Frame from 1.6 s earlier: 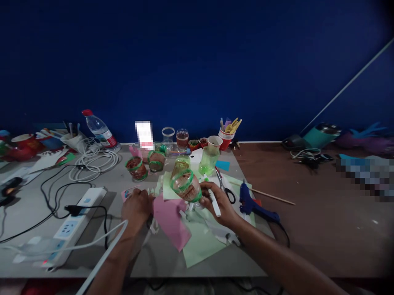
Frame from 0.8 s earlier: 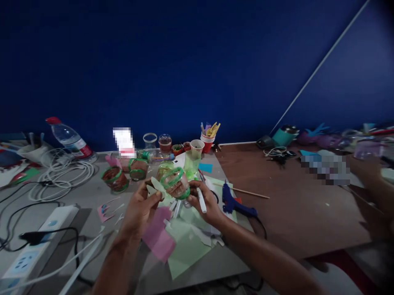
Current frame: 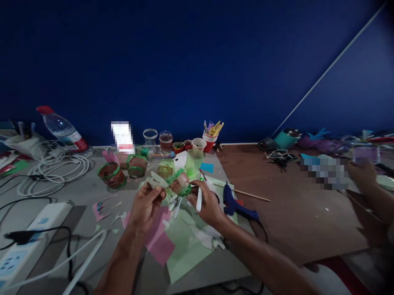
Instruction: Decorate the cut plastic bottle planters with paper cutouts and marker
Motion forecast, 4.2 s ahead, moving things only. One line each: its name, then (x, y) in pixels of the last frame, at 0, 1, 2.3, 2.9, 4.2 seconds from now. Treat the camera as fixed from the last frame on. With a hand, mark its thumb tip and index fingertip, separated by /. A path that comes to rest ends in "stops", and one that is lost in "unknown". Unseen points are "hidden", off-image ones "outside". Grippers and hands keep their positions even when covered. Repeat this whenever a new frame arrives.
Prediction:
cut bottle planter with green trim and white cap: (180, 183) (178, 197) (158, 195) (155, 193) (159, 192)
pale green paper cutout: (158, 182) (163, 185) (136, 180) (132, 181) (138, 181)
white marker: (199, 199) (207, 191) (195, 216) (182, 212) (182, 212)
left hand: (162, 187)/(158, 183) (165, 191)/(161, 183) (142, 189)/(141, 179) (140, 190)/(138, 177) (144, 189)/(143, 179)
right hand: (189, 197)/(190, 185) (197, 191)/(194, 181) (199, 209)/(195, 205) (193, 194)/(190, 194) (178, 205)/(172, 205)

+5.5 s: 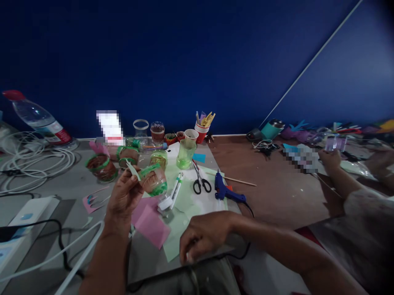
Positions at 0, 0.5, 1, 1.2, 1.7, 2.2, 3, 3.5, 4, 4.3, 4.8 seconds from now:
cut bottle planter with green trim and white cap: (153, 180) (167, 188) (155, 182) (152, 180) (174, 193) (183, 200) (187, 201) (188, 201) (197, 186) (190, 183) (189, 189)
pale green paper cutout: (132, 170) (150, 173) (135, 171) (132, 171) (160, 179) (172, 187) (177, 189) (178, 190) (174, 186) (175, 187) hidden
blue hot glue gun: (224, 190) (224, 190) (224, 190) (224, 190) (220, 186) (223, 188) (243, 178) (207, 187) (235, 165) (223, 162) (222, 169)
left hand: (138, 176)/(136, 169) (153, 179)/(149, 171) (140, 177)/(139, 168) (137, 176)/(134, 167) (163, 183)/(160, 174) (175, 190)/(173, 186) (179, 191)/(176, 191) (180, 192)/(179, 191) (179, 192)/(180, 188) (181, 186)/(186, 188) (193, 206)/(196, 201)
right hand: (190, 263)/(184, 266) outside (190, 264)/(192, 267) (185, 227)/(191, 229) (224, 185)/(217, 180) (230, 198)/(224, 183) (223, 185)/(220, 177) (197, 196)/(194, 187) (214, 178)/(210, 165) (205, 173)/(201, 164) (206, 180)/(200, 170)

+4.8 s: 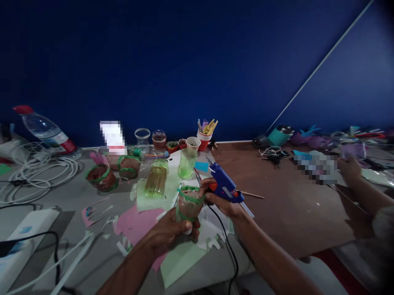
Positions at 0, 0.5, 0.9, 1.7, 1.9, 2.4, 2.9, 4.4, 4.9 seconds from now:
cut bottle planter with green trim and white cap: (189, 205) (172, 190) (170, 188) stops
blue hot glue gun: (225, 184) (214, 198) (207, 207) (204, 205) (204, 205) (204, 202) (205, 201) (206, 196) (207, 196)
left hand: (193, 225)/(197, 218) (178, 206)/(181, 204) (178, 201)/(180, 206) (176, 199)/(176, 203) (177, 199)/(177, 204) (178, 200)/(177, 203) (178, 199)/(178, 205) (176, 202)/(179, 202) (174, 201)/(176, 200)
right hand: (207, 195)/(201, 184) (201, 204)/(200, 199) (195, 218)/(192, 209) (194, 214)/(196, 215) (193, 214)/(197, 215) (195, 209)/(200, 211) (195, 207)/(205, 212) (195, 203)/(203, 210) (196, 203)/(203, 212)

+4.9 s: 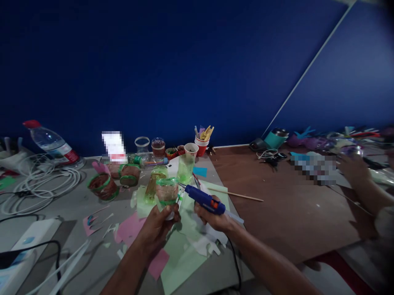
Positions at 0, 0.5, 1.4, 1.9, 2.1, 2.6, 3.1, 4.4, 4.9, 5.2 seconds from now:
blue hot glue gun: (205, 200) (203, 202) (204, 204) (204, 203) (204, 202) (203, 202) (203, 199) (199, 207) (188, 216) (206, 199)
left hand: (173, 206)/(174, 205) (175, 207)/(177, 207) (174, 206)/(177, 204) (178, 207)/(180, 208) (178, 207)/(179, 209) (177, 207)/(179, 209) (174, 206)/(177, 206) (175, 208)/(179, 209) (168, 206)/(174, 215) (168, 204)/(173, 202)
right hand: (194, 208)/(201, 216) (193, 211)/(198, 215) (194, 212)/(197, 216) (194, 211)/(199, 217) (194, 210)/(202, 217) (193, 210)/(202, 216) (192, 208)/(201, 215) (191, 214)/(192, 208) (192, 218)/(192, 215) (198, 205)/(201, 200)

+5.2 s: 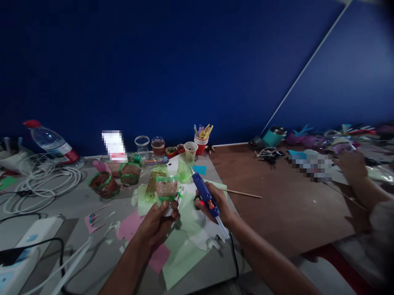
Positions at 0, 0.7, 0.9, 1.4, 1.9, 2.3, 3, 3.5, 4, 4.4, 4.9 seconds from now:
cut bottle planter with green trim and white cap: (166, 189) (168, 191) (170, 192) (174, 192) (174, 192) (172, 190) (168, 188) (175, 193) (174, 200) stops
pale green paper cutout: hidden hidden hidden hidden hidden hidden (165, 205) (198, 179) (190, 179) (184, 180) (180, 182)
blue hot glue gun: (206, 196) (217, 203) (214, 206) (226, 198) (229, 199) (230, 203) stops
left hand: (169, 201)/(173, 199) (169, 203)/(175, 202) (170, 205)/(175, 197) (174, 208)/(175, 202) (175, 208)/(177, 200) (176, 206)/(178, 198) (169, 204)/(151, 183) (181, 209)/(179, 195) (175, 205)/(181, 199) (172, 201)/(182, 200) (173, 202)/(183, 203)
right hand: (197, 202)/(201, 197) (227, 211)/(220, 203) (224, 213)/(217, 203) (235, 205)/(227, 194) (236, 207)/(228, 191) (188, 223)/(180, 223) (168, 208)/(167, 214) (202, 182)/(204, 179) (194, 182)/(192, 175) (191, 181)/(188, 178) (187, 181)/(184, 180)

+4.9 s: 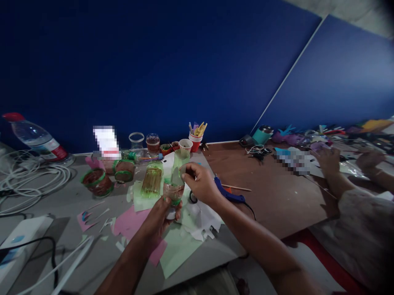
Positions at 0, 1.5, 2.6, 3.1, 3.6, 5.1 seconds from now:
cut bottle planter with green trim and white cap: (174, 194) (173, 197) (175, 197) (175, 191) (178, 208) (177, 214)
pale green paper cutout: (177, 176) (176, 175) (176, 175) (177, 175) (171, 188) (173, 192)
right hand: (184, 175)/(181, 174) (179, 182)/(178, 163) (182, 183)/(182, 165) (184, 186)/(184, 167) (178, 195)/(175, 175) (181, 199)/(177, 181)

